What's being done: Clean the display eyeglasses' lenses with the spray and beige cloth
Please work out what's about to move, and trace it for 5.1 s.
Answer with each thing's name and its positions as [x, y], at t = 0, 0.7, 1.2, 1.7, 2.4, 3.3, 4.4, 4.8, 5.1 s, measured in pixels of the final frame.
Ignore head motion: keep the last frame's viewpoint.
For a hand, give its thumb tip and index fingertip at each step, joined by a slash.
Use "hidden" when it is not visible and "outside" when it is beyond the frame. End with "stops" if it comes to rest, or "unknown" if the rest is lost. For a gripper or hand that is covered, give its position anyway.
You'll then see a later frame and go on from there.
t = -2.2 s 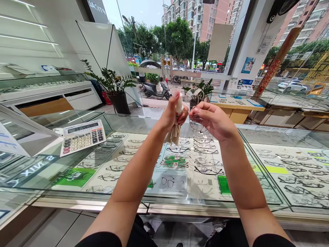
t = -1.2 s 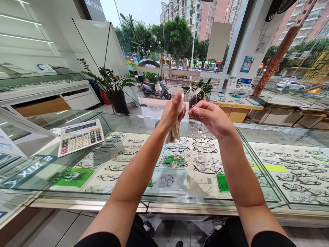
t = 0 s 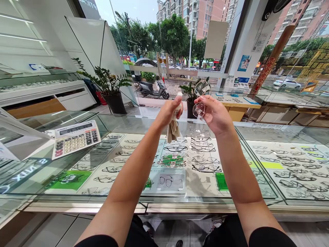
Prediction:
small white spray bottle: [178, 106] [168, 122] [170, 125] [168, 127] [168, 127] [168, 127] [168, 127] hidden hidden
beige cleaning cloth: [173, 130] [157, 138] [158, 139] [164, 134] [181, 120] [183, 117] [203, 140] [180, 142] [189, 135]
thin metal-framed eyeglasses: [200, 99] [201, 99] [200, 100] [201, 100] [199, 101] [199, 104] [201, 122] [198, 110] [198, 109]
left hand: [183, 96]/[179, 115] [171, 124]/[166, 125] [174, 130]/[168, 129] unknown
right hand: [198, 97]/[201, 101] [199, 95]/[201, 100] [198, 96]/[201, 101] [200, 96]/[202, 100] [202, 100]/[204, 104] [201, 106]/[203, 110] [199, 112]/[202, 115] stops

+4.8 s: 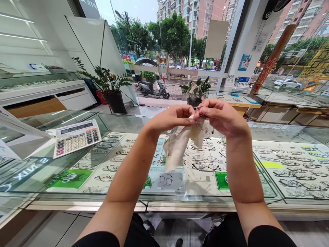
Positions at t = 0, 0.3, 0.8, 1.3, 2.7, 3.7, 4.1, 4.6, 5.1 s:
beige cleaning cloth: [180, 141] [189, 134] [186, 131] [196, 132] [197, 122] [181, 129] [184, 131] [186, 128] [188, 132]
thin metal-framed eyeglasses: [198, 110] [198, 108] [201, 98] [209, 109] [212, 105] [203, 99] [200, 99] [204, 96] [201, 95]
left hand: [199, 125]/[191, 121] [199, 122]/[190, 120] [193, 115]/[194, 109] [206, 119]/[200, 105] [196, 106]/[194, 108] [181, 105]/[179, 108] [186, 103]/[184, 107] [194, 109]/[193, 111] [203, 106]/[196, 114]
right hand: [201, 110]/[203, 113] [200, 110]/[202, 114] [207, 99]/[208, 104] [211, 90]/[206, 97] [218, 87]/[214, 94] [203, 93]/[202, 99] [197, 98]/[198, 102] [201, 93]/[203, 98] [200, 95]/[201, 97]

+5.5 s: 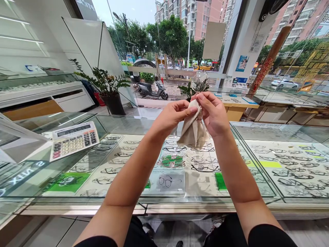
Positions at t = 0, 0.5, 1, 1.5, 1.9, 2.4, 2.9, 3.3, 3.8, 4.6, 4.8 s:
beige cleaning cloth: [193, 128] [180, 117] [182, 126] [182, 128] [182, 124] [184, 118] [181, 119] [184, 117] [183, 120] [194, 123] [193, 124]
thin metal-framed eyeglasses: [197, 97] [175, 73] [189, 92] [192, 95] [190, 94] [188, 92] [187, 93] [188, 94] [189, 98] [198, 103] [199, 104]
left hand: [200, 108]/[192, 112] [182, 94]/[178, 98] [190, 106]/[179, 104] [191, 112]/[183, 108] [191, 105]/[183, 110] [191, 103]/[182, 108] [189, 102]/[182, 103] [189, 102]/[182, 103] [195, 107]/[186, 106] [205, 111]/[202, 107] [204, 108]/[200, 105]
right hand: [198, 94]/[198, 98] [190, 102]/[192, 108] [189, 114]/[190, 111] [194, 104]/[198, 108] [191, 102]/[192, 106] [199, 100]/[194, 100] [192, 107]/[194, 105] [200, 109]/[199, 107] [199, 97]/[196, 98] [199, 94]/[197, 97] [198, 95]/[193, 98]

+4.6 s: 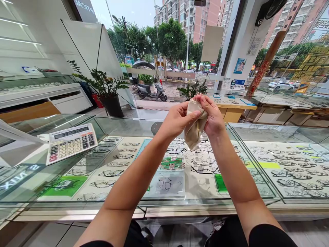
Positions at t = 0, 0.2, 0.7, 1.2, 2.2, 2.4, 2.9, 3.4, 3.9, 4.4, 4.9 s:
beige cleaning cloth: [194, 125] [194, 126] [196, 123] [188, 118] [183, 121] [186, 122] [186, 118] [181, 123] [180, 123] [184, 121] [180, 118]
thin metal-framed eyeglasses: [198, 105] [199, 106] [199, 108] [198, 110] [189, 109] [190, 111] [190, 110] [189, 112] [190, 112] [192, 115] [190, 110]
left hand: [206, 113]/[202, 109] [204, 110]/[200, 107] [204, 109]/[202, 111] [188, 95]/[187, 111] [190, 104]/[185, 98] [194, 106]/[188, 105] [189, 102]/[187, 101] [192, 102]/[186, 103] [193, 106]/[183, 103] [196, 105]/[188, 103] [175, 88]/[178, 101]
right hand: [199, 96]/[197, 99] [198, 97]/[194, 100] [201, 95]/[197, 101] [201, 96]/[199, 101] [190, 109]/[191, 112] [189, 111]/[190, 115] [189, 110]/[191, 115] [187, 111]/[190, 116] [189, 112]/[192, 116] [189, 114]/[189, 117] [192, 108]/[193, 113]

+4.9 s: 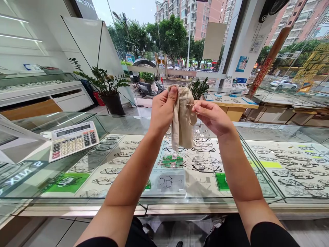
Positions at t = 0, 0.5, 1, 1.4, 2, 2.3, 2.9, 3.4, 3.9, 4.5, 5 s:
beige cleaning cloth: [182, 117] [175, 106] [168, 103] [152, 100] [157, 100] [160, 99] [161, 100] stops
thin metal-framed eyeglasses: [192, 108] [203, 108] [193, 96] [189, 85] [189, 86] [190, 87] [190, 88] [191, 88] stops
left hand: [177, 86]/[180, 99] [199, 116]/[192, 85] [195, 111]/[181, 85] [182, 96]/[165, 76] [184, 96]/[168, 81] [184, 94]/[172, 81] [184, 94]/[172, 81] [184, 94]/[173, 80] [185, 94]/[175, 79] [187, 96]/[172, 82] [189, 96]/[175, 84]
right hand: [194, 107]/[194, 112] [205, 105]/[208, 113] [221, 93]/[227, 102] [217, 100]/[225, 86] [209, 102]/[215, 85] [206, 100]/[214, 87] [207, 99]/[212, 87] [208, 99]/[212, 85] [208, 101]/[213, 91] [208, 101]/[213, 89] [209, 101]/[213, 89]

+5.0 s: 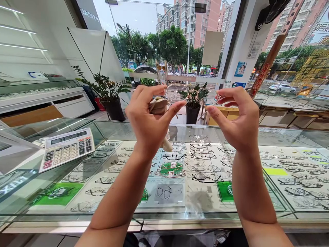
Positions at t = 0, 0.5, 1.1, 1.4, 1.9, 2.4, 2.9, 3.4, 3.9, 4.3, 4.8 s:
beige cleaning cloth: [159, 108] [159, 108] [158, 108] [156, 107] [161, 120] [161, 110] [161, 109] [163, 109] [162, 108] [162, 109] [166, 110]
right hand: [209, 107]/[213, 94] [208, 106]/[212, 92] [207, 106]/[208, 93] [207, 105]/[209, 94] [209, 102]/[214, 87] [210, 103]/[213, 87] [209, 103]/[210, 91] [206, 105]/[208, 93] [209, 103]/[214, 91] [204, 106]/[212, 86] [224, 95]/[216, 92]

